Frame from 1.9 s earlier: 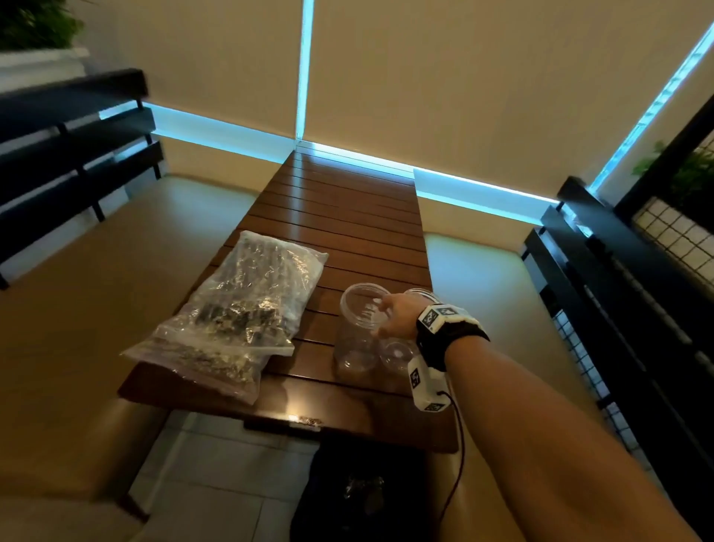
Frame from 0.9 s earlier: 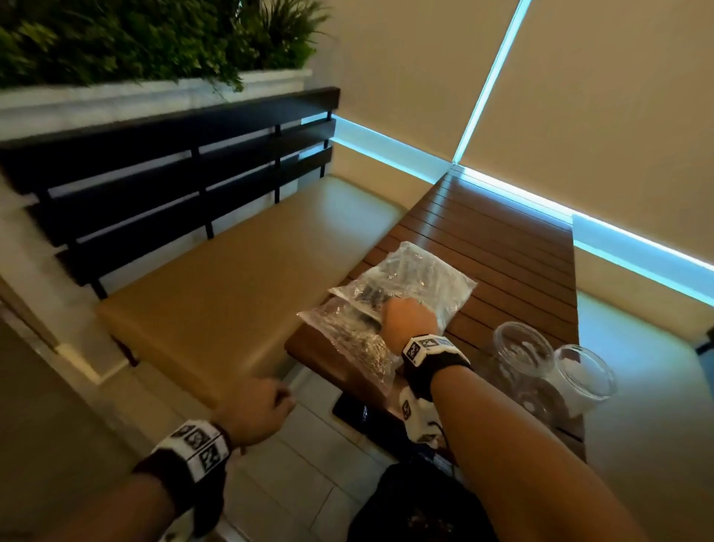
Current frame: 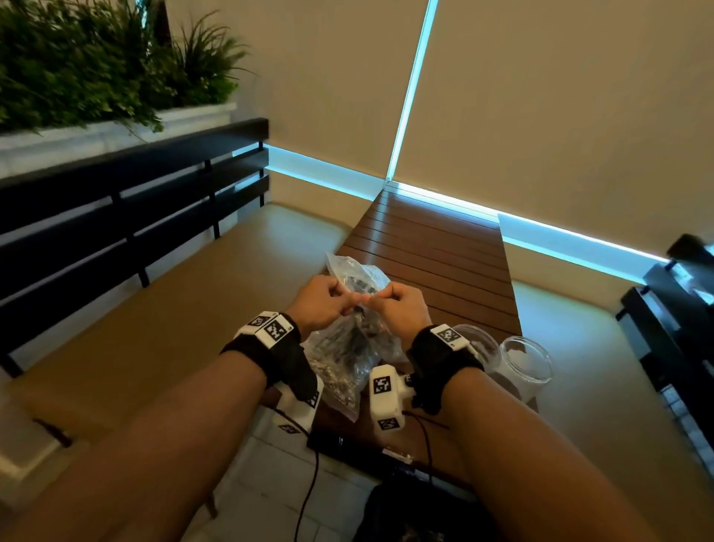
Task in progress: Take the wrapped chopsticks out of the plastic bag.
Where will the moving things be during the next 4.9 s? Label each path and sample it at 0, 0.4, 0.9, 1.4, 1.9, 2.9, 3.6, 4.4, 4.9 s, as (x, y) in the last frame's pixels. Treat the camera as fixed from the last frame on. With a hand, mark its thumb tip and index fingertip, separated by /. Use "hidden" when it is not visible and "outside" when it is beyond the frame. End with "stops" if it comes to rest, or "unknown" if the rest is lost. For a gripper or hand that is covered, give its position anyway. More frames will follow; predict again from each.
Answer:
clear plastic bag of dark chopsticks: (361, 307) (367, 303) (376, 307) (373, 307) (361, 299) (392, 256) (385, 280) (377, 286) (367, 288)
left hand: (366, 294)/(352, 303) (334, 288)/(329, 299) (346, 283)/(341, 285) (350, 282)/(340, 289) (357, 297)/(348, 301) (391, 187)/(388, 195) (392, 238)/(388, 241) (389, 243)/(385, 251) (391, 248)/(386, 256)
right hand: (355, 298)/(370, 307) (416, 280)/(415, 275) (390, 282)/(403, 281) (379, 283)/(382, 289) (357, 306)/(360, 313) (403, 226)/(394, 217) (385, 261)/(381, 262) (379, 279)/(380, 273) (370, 279)/(370, 270)

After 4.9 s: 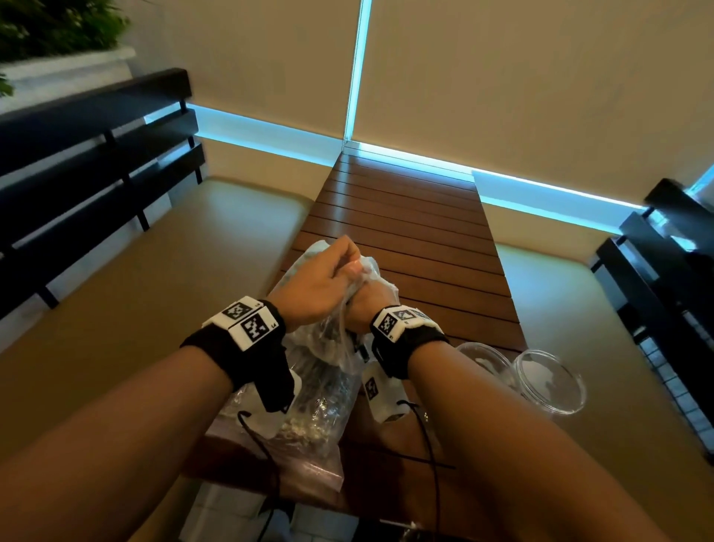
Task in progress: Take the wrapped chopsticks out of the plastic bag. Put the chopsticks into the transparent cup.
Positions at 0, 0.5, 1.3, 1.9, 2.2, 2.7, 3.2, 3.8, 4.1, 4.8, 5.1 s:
clear plastic bag of dark chopsticks: (335, 313) (334, 312) (338, 303) (353, 301) (346, 307) (353, 308) (334, 305) (343, 312) (387, 332) stops
bundle of wrapped black chopsticks: hidden hidden (369, 340) (396, 330) (410, 326) (446, 332) (418, 321) (504, 318) (534, 269) (518, 243) (529, 276)
left hand: (363, 258)/(357, 270) (358, 272)/(355, 287) (356, 356)/(365, 306) (398, 361)/(378, 293) (410, 357)/(374, 293) (431, 338)/(380, 298) (412, 330)/(367, 295) (411, 351)/(369, 295) (480, 322)/(454, 274) (515, 270)/(515, 253) (552, 280)/(541, 266)
right hand: (337, 295)/(336, 279) (337, 306)/(341, 308) (357, 339)/(358, 341) (376, 337)/(383, 343) (405, 342)/(407, 345) (446, 356)/(456, 358) (417, 351)/(430, 337) (524, 362)/(538, 360) (526, 331)/(537, 323) (686, 169)/(629, 157) (572, 174)/(519, 218)

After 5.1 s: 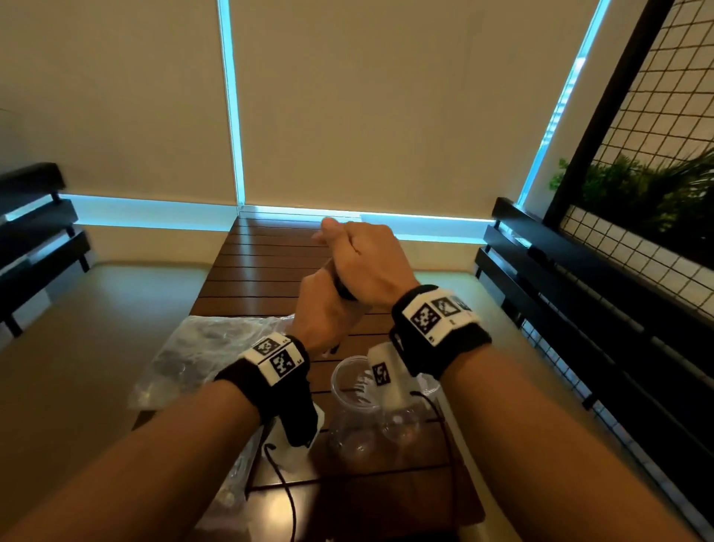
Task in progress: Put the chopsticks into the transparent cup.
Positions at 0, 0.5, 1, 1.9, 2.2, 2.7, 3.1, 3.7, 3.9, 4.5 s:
clear plastic bag of dark chopsticks: (206, 355) (206, 355) (206, 355) (206, 355) (206, 355) (206, 355) (195, 355) (187, 361) stops
bundle of wrapped black chopsticks: (340, 291) (319, 289) (332, 350) (329, 372) (331, 370) (321, 369) stops
left hand: (369, 291)/(358, 282) (343, 266)/(325, 253) (356, 350)/(345, 341) (333, 369)/(324, 319) (323, 355)/(334, 326) (303, 340)/(299, 300) (234, 343)/(235, 351) (205, 332)/(209, 340) (206, 336)/(206, 344) (228, 379)/(205, 352)
right hand: (326, 219)/(324, 251) (367, 357)/(366, 344) (340, 397)/(356, 401) (342, 349)/(340, 328) (345, 350)/(347, 315) (345, 313)/(342, 306) (265, 338)/(256, 344) (232, 359)/(233, 346) (222, 372)/(237, 356) (227, 380)/(231, 373)

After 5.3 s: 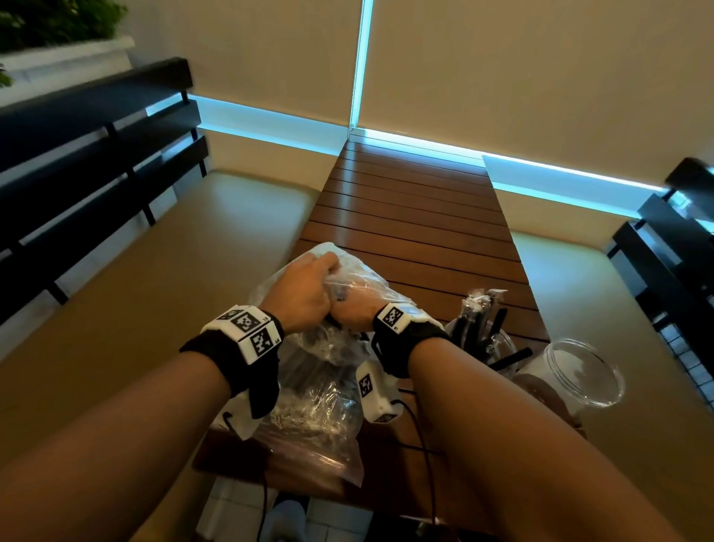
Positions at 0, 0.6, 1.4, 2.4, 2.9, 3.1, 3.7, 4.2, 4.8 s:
clear plastic bag of dark chopsticks: (335, 296) (337, 295) (384, 273) (617, 346) stops
bundle of wrapped black chopsticks: hidden hidden (420, 296) (490, 173) (480, 142) (508, 189) (478, 232) (476, 299) (467, 339)
left hand: (325, 289)/(340, 274) (331, 273)/(345, 266) (365, 266)/(361, 268) (524, 115)/(512, 165) (487, 155)/(483, 144) (526, 169)/(523, 146) (524, 188)/(496, 198) (511, 284)/(497, 294) (550, 282)/(559, 181)
right hand: (326, 304)/(331, 307) (334, 307)/(333, 299) (428, 295)/(428, 309) (481, 255)/(482, 199) outside outside/(531, 9) (453, 373)/(497, 277) (465, 343)/(486, 298) (477, 345)/(494, 316)

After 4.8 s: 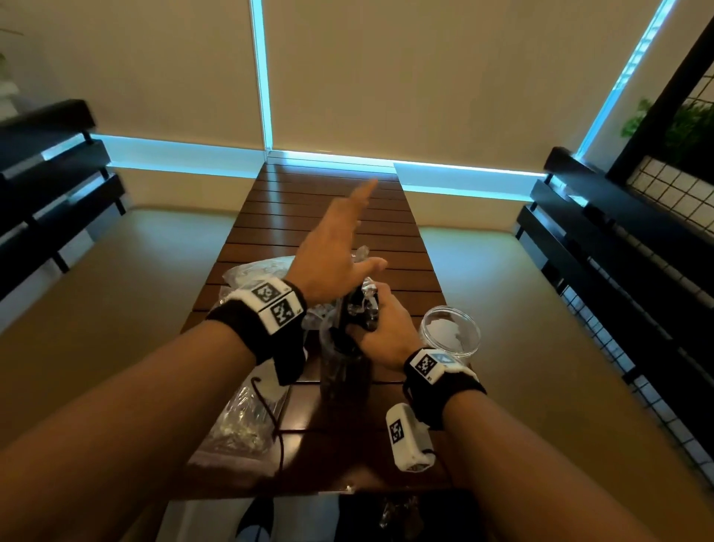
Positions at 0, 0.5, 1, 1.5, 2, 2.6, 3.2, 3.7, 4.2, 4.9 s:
clear plastic bag of dark chopsticks: (262, 279) (262, 279) (272, 282) (271, 251) (219, 296) (211, 291) (200, 296) (199, 304) (225, 281) (272, 275)
bundle of wrapped black chopsticks: hidden hidden hidden hidden hidden hidden hidden (244, 339) (256, 285) (356, 229)
left hand: (389, 261)/(375, 180) (381, 292)/(369, 261) (330, 309)/(293, 279) (246, 234)/(246, 234) (209, 264)/(207, 269) (202, 274)/(201, 281) (211, 284)/(206, 293) (233, 360)/(228, 321) (257, 313)/(234, 301) (264, 292)/(265, 302)
right hand: (357, 326)/(361, 298) (326, 338)/(338, 286) (336, 268)/(352, 245) (279, 269)/(279, 281) (223, 295)/(226, 305) (236, 277)/(243, 289) (218, 314)/(221, 316) (235, 330)/(235, 335) (251, 297)/(255, 306) (359, 268)/(367, 270)

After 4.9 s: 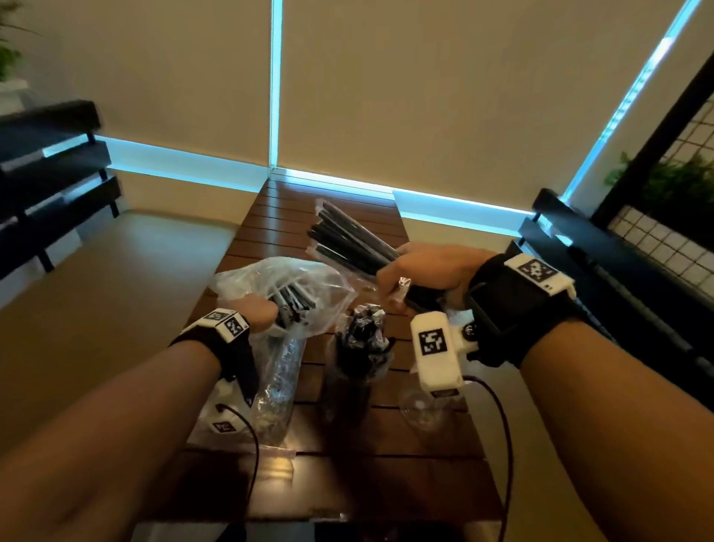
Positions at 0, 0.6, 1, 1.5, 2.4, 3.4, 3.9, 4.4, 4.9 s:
clear plastic bag of dark chopsticks: (284, 293) (301, 317) stops
bundle of wrapped black chopsticks: (374, 255) (363, 238) (369, 242) (343, 226) (324, 229) (322, 279) (331, 253) (345, 294) (345, 310)
left hand: (269, 308)/(266, 318) (347, 282)/(351, 255) (283, 353)/(282, 355) (353, 233)/(343, 232) (351, 250)/(339, 223) (351, 257)/(337, 251) (365, 232)/(347, 216) (376, 292)/(362, 289) (387, 301)/(353, 244)
right hand: (375, 292)/(382, 295) (337, 271)/(342, 267) (348, 271)/(361, 268) (332, 279)/(345, 265) (365, 179)/(349, 173) (353, 344)/(372, 310) (351, 344)/(364, 310) (343, 348)/(365, 306) (346, 348)/(362, 307)

